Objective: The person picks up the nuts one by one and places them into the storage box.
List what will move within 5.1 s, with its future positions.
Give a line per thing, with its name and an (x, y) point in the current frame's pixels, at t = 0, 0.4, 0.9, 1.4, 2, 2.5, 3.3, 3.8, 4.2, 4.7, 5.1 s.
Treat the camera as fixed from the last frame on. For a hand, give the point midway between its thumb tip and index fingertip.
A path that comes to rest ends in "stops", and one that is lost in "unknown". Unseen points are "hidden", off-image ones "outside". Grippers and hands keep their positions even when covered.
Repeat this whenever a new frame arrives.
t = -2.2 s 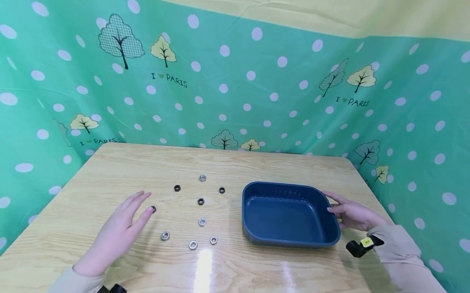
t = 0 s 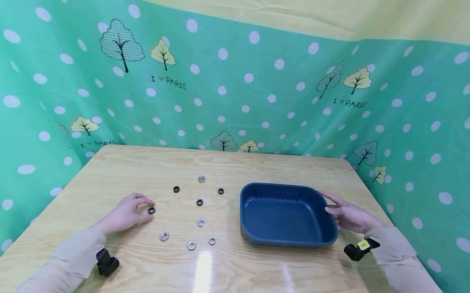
black hex nut: (151, 211) (151, 211) (151, 210) (151, 210) (151, 211) (150, 209) (152, 206) (153, 204) (162, 201) (174, 197) (186, 193)
left hand: (150, 214) (149, 215) (149, 215) (149, 215) (149, 215) (148, 212) (149, 208) (151, 207) (160, 204) (172, 198) (182, 195)

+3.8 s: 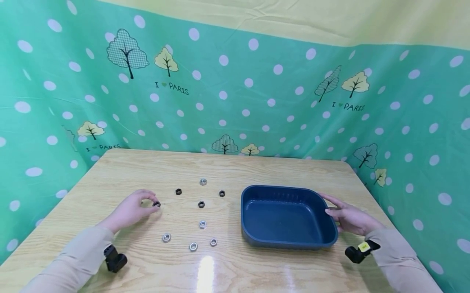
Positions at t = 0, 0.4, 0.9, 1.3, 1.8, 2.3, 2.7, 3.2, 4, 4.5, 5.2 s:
black hex nut: (156, 204) (165, 202) (176, 197) (187, 193) (202, 189) (224, 182) (242, 177) (264, 174) (285, 173) (289, 178) (298, 190)
left hand: (154, 208) (162, 205) (174, 199) (184, 196) (200, 192) (222, 185) (241, 179) (264, 176) (285, 176) (290, 180) (299, 192)

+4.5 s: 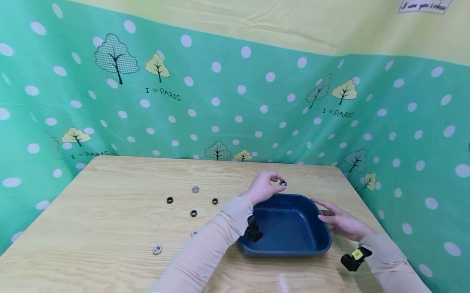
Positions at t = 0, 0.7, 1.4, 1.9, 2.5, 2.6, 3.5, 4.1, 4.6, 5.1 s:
black hex nut: (283, 184) (292, 195) (293, 211) (288, 222) stops
left hand: (284, 186) (292, 198) (294, 215) (286, 227) (284, 226) (285, 226) (285, 225) (289, 224) (294, 211) (287, 203)

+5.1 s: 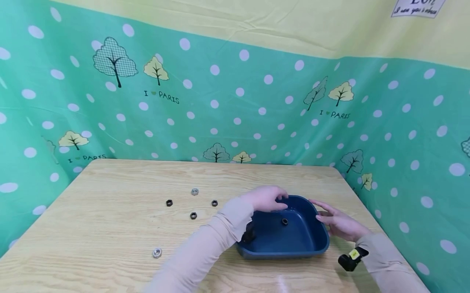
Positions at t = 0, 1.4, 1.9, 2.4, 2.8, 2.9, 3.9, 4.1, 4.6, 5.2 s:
left hand: (286, 204) (235, 218) (215, 224) (191, 223) (177, 231) (173, 233) (158, 250) (156, 254) stops

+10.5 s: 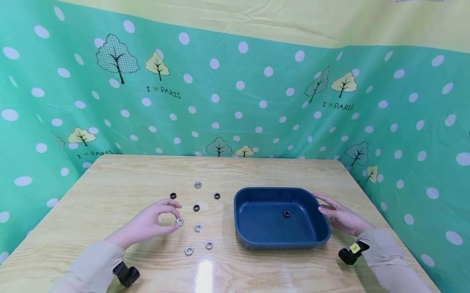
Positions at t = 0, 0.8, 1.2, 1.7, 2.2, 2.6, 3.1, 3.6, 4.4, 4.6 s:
silver hex nut: (179, 222) (198, 218) (203, 217) (212, 214) (223, 209) (229, 207) (240, 202) (259, 194) (282, 183) (286, 182)
left hand: (174, 227) (193, 223) (199, 221) (208, 218) (219, 213) (225, 210) (237, 207) (256, 198) (278, 186) (283, 185)

